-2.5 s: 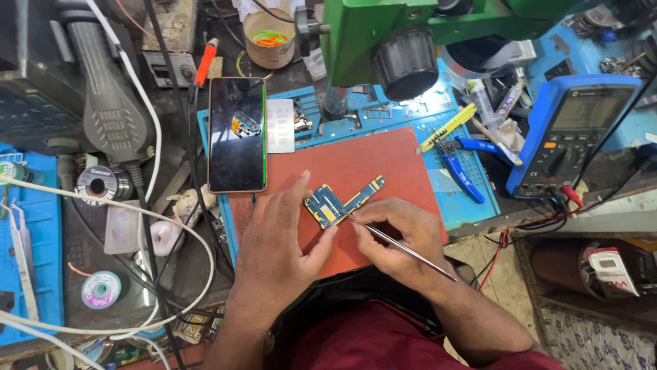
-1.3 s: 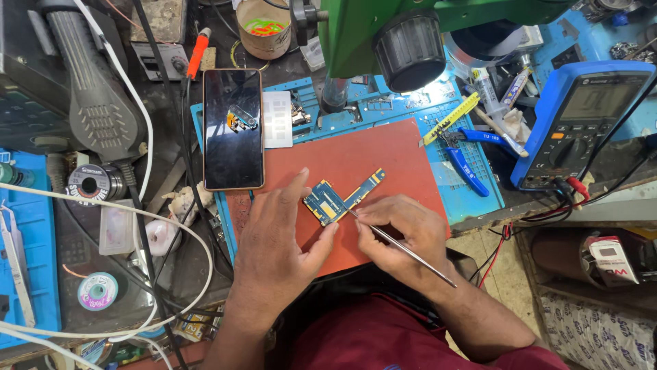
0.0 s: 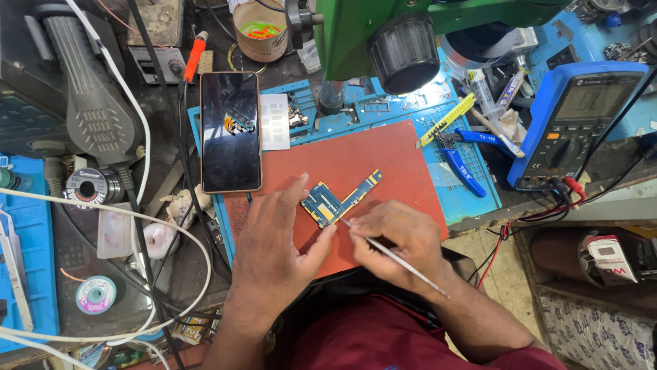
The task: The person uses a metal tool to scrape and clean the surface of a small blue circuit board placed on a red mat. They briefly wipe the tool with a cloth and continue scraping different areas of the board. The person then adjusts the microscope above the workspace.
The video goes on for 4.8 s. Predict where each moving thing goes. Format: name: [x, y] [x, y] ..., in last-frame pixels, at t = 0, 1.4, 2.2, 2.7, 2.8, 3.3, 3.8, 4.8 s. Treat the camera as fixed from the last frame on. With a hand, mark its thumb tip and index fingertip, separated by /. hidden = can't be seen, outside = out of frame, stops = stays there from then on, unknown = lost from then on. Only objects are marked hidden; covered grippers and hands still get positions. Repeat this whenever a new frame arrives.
metal tweezers: [396, 259] [391, 258] [391, 252] [387, 253] [391, 246] [387, 250] [381, 249] [379, 239]
right hand: [355, 236]/[360, 229] [354, 236]/[357, 227] [354, 230]/[355, 218] [349, 233]/[349, 222] [354, 223]/[353, 210] [349, 229]/[347, 215] [343, 231]/[340, 218] [344, 219]/[342, 205]

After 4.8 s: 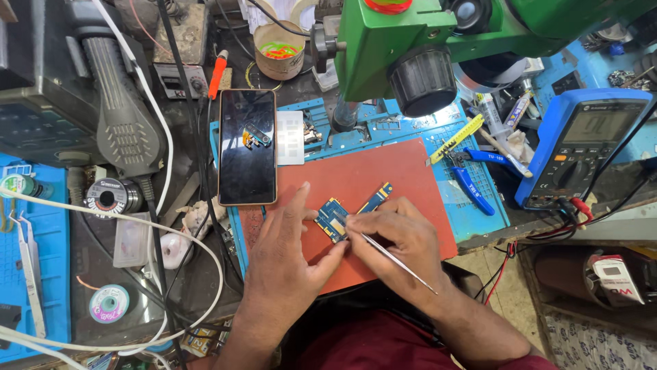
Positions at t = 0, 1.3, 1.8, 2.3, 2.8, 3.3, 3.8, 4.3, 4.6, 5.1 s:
metal tweezers: [388, 254] [383, 250] [376, 251] [377, 245] [374, 253] [377, 245] [376, 243] [374, 253] [382, 243] [377, 248]
right hand: [353, 233]/[352, 219] [346, 233]/[344, 217] [342, 235]/[340, 219] [346, 229]/[341, 213] [340, 236]/[340, 220] [344, 229]/[342, 215] [345, 228]/[342, 213] [341, 235]/[340, 220] [348, 224]/[346, 210] [346, 234]/[342, 219]

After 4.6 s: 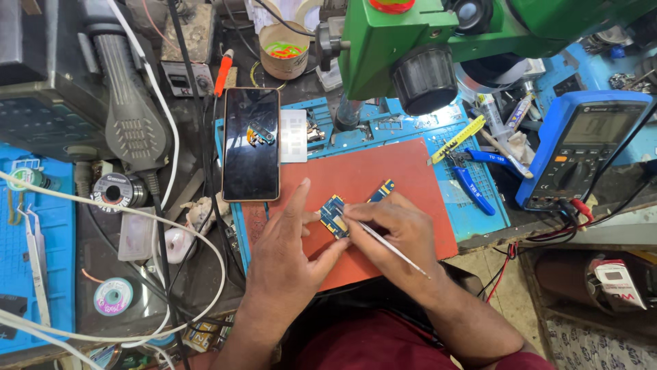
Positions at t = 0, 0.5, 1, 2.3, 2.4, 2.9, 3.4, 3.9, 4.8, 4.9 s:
metal tweezers: [383, 242] [378, 246] [389, 241] [405, 230] [396, 229] [402, 222] [392, 238] [385, 246] stops
small blue L-shaped circuit board: [339, 216] [338, 215] [341, 213] [345, 211] [345, 208] [347, 205] [344, 208] [341, 213] stops
left hand: [344, 248]/[303, 180] [341, 248]/[303, 180] [347, 244]/[311, 178] [351, 236]/[318, 172] [350, 235]/[316, 173] [352, 234]/[317, 172] [344, 231]/[314, 174] [339, 245]/[305, 178] stops
right hand: [349, 222]/[348, 208] [347, 232]/[344, 217] [354, 226]/[352, 213] [366, 215]/[365, 203] [362, 223]/[359, 209] [366, 208]/[367, 200] [355, 226]/[355, 216] [352, 230]/[353, 223] [354, 230]/[356, 222] [356, 228]/[357, 218]

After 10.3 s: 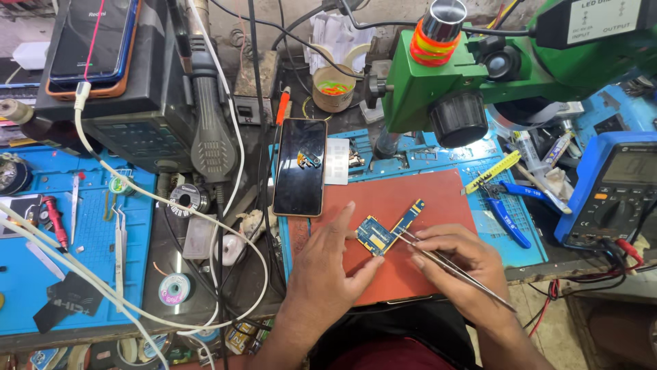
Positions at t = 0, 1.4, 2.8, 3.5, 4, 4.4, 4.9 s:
metal tweezers: [454, 268] [458, 278] [403, 228] [397, 232] [457, 269] [489, 285] [445, 285]
small blue L-shaped circuit board: [381, 235] [367, 246] [371, 236] [371, 236] [376, 235] stops
left hand: [379, 263]/[348, 201] [361, 275]/[349, 206] [364, 258]/[336, 187] [363, 258]/[339, 191] [377, 258]/[344, 191] [383, 263]/[346, 198] [379, 259]/[344, 198]
right hand: [420, 262]/[419, 249] [432, 270]/[429, 258] [418, 236]/[403, 227] [421, 240]/[399, 224] [473, 279]/[464, 270] [477, 289]/[471, 253] [420, 272]/[418, 255]

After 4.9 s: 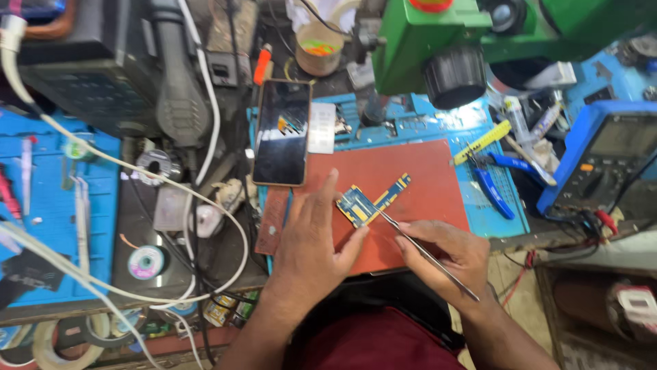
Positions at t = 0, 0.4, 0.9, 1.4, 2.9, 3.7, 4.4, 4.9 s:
metal tweezers: [428, 256] [419, 265] [409, 271] stops
right hand: [404, 244]/[403, 227] [390, 247]/[395, 240] [392, 251]/[396, 247] [390, 257]/[391, 248] [394, 253]/[394, 247] [393, 254]/[394, 247] stops

